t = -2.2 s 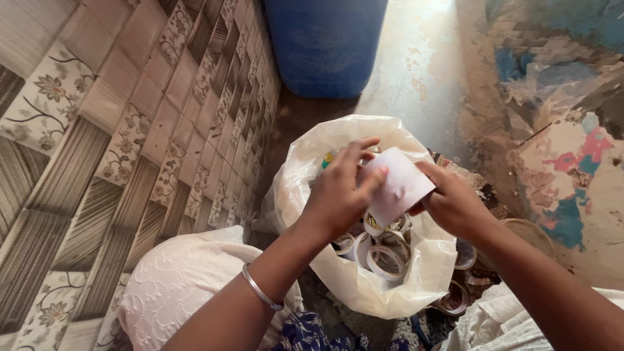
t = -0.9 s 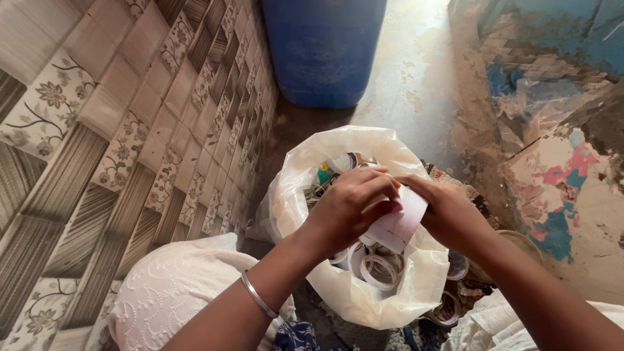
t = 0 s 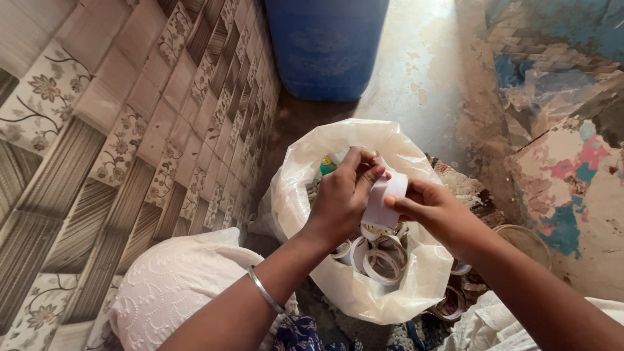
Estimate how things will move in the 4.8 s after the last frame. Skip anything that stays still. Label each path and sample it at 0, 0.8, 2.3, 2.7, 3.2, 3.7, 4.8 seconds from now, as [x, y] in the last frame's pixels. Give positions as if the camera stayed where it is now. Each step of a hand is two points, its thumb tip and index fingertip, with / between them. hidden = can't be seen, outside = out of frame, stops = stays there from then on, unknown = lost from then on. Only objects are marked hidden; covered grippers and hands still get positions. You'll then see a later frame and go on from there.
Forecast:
wide white tape roll: [384, 200] [377, 192] [445, 285] stops
left hand: [379, 166]/[375, 165] [359, 148]/[358, 152] [367, 338]/[349, 311] [353, 327]/[347, 308] [344, 322]/[340, 308] [336, 322]/[346, 288] [334, 313]/[347, 296]
right hand: [392, 198]/[382, 190] [387, 225]/[384, 208] [443, 200]/[449, 191] [365, 240]/[350, 217] [330, 250]/[316, 241] [350, 209]/[350, 204] [335, 243]/[328, 233]

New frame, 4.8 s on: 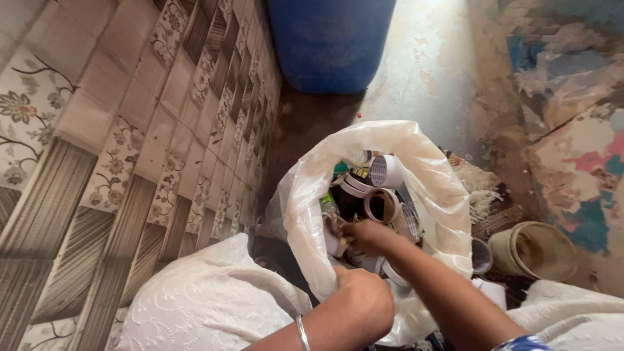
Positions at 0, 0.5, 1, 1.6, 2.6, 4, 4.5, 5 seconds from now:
white cardboard tape core: hidden [398, 224] [394, 267] [394, 286] [395, 288] [393, 269] [401, 265] [401, 265]
bunch of brown cardboard strips: hidden [386, 204] [374, 243] [381, 261] [390, 260] [377, 243] [404, 206] [417, 181]
clear plastic bottle with green label: [340, 170] [340, 170] [340, 170] [340, 170] [340, 170] [344, 164] [364, 153] [364, 153]
left hand: [361, 333]/[373, 312] [357, 347]/[360, 326] [373, 313]/[358, 295] [360, 239]/[359, 213] [325, 212]/[320, 209] [308, 195]/[301, 174] [381, 207]/[378, 157] [397, 184]/[396, 172]
right hand: [352, 246]/[343, 234] [409, 225]/[412, 220] [402, 255]/[409, 257] [408, 288]/[393, 279] [402, 302]/[407, 290] [400, 260]/[390, 248] [414, 191]/[407, 175] [459, 147]/[445, 137]

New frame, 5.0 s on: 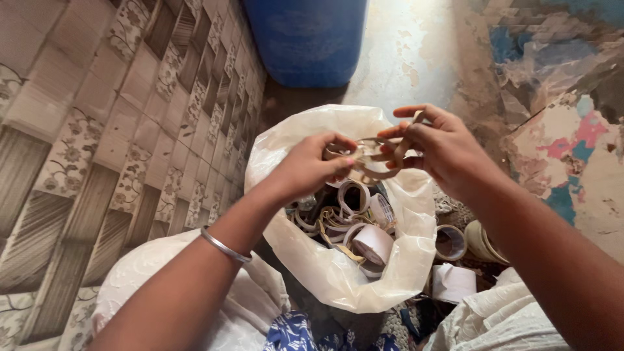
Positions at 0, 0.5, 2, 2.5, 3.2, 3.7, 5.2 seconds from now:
bunch of brown cardboard strips: [371, 158] [349, 155] [339, 121] [347, 141] [325, 226] [329, 204] hidden
beige plastic tub: [486, 241] [486, 241] [317, 192] [314, 204] [311, 165] [311, 165] hidden
clump of white fibres: [444, 200] [444, 200] [444, 200] [444, 200] [444, 169] [464, 173] [337, 161]
left hand: [351, 161]/[353, 151] [343, 154]/[344, 143] [326, 121]/[327, 104] [339, 139]/[341, 123] [319, 211]/[316, 211] [313, 196]/[320, 189] [298, 189]/[302, 183]
right hand: [404, 123]/[396, 115] [390, 185]/[391, 134] [346, 179]/[342, 175] [333, 178]/[334, 170] [423, 198]/[447, 175] [476, 175]/[491, 173] [327, 216]/[357, 184]

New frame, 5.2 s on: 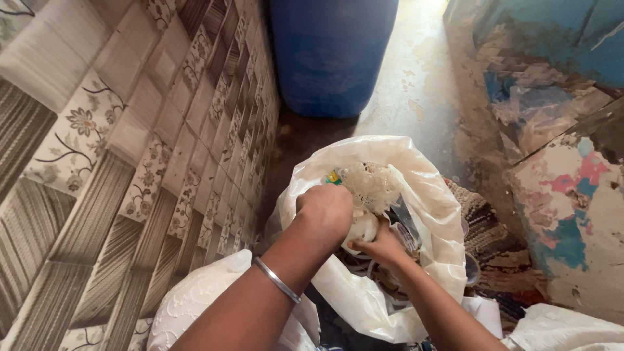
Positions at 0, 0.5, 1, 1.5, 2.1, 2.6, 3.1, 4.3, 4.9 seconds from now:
bunch of brown cardboard strips: hidden [310, 182] [303, 174] [305, 170] [367, 204] [393, 237] [390, 270] [390, 270] hidden
clump of white fibres: [367, 191] [355, 183] [357, 173] stops
left hand: [334, 219]/[336, 213] [320, 192]/[319, 186] [326, 197]/[323, 192] [327, 190]/[324, 186] [374, 215]/[378, 207] [416, 251]/[421, 246] [397, 222]/[404, 204] [373, 269]/[366, 258] [373, 277]/[371, 273]
right hand: [349, 243]/[375, 212] [336, 224]/[360, 187] [337, 222]/[342, 183] [324, 223]/[321, 202] [376, 275]/[376, 260] [426, 257]/[410, 193] [447, 232]/[436, 221] [476, 249]/[468, 234] [401, 257]/[394, 259]

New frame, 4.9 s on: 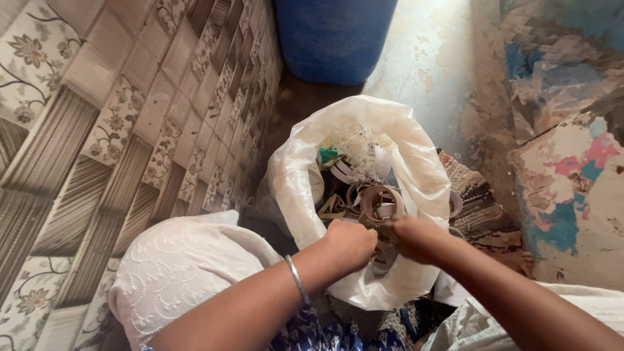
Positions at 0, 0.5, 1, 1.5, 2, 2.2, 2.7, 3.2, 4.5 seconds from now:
left hand: [362, 251]/[361, 247] [365, 252]/[363, 250] [361, 250]/[360, 250] [364, 251]/[363, 250] [363, 252]/[364, 250] [364, 255]/[364, 252] [364, 254]/[363, 252] [369, 231]/[376, 206] [400, 187]/[402, 180]
right hand: [393, 235]/[386, 236] [400, 257]/[387, 254] [404, 259]/[401, 254] [396, 251]/[397, 250] [391, 261]/[396, 260] [390, 266]/[391, 264] [389, 276]/[393, 269] [379, 242]/[380, 236] [435, 155]/[431, 155]

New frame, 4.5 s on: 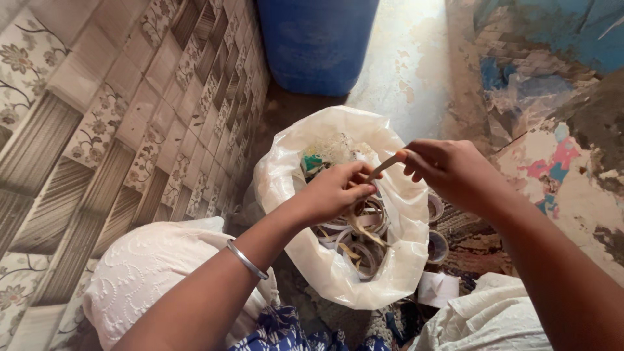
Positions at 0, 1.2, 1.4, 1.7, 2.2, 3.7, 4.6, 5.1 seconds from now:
white cardboard tape core: hidden hidden hidden hidden hidden [394, 212] [382, 201] [392, 171]
long brown cardboard strip: [384, 166] [400, 231] [422, 191] [492, 181] hidden hidden hidden hidden
left hand: [373, 187]/[377, 181] [365, 217]/[366, 214] [365, 221]/[356, 215] [346, 261]/[345, 259] [346, 255]/[346, 254] [372, 222]/[373, 180] [382, 220]/[365, 188] [391, 183]/[384, 154]
right hand: [402, 157]/[401, 157] [389, 219]/[388, 206] [424, 190]/[416, 183] [496, 170]/[505, 168] [391, 202]/[393, 190] [394, 187]/[389, 179] [374, 221]/[380, 191] [395, 193]/[385, 165]

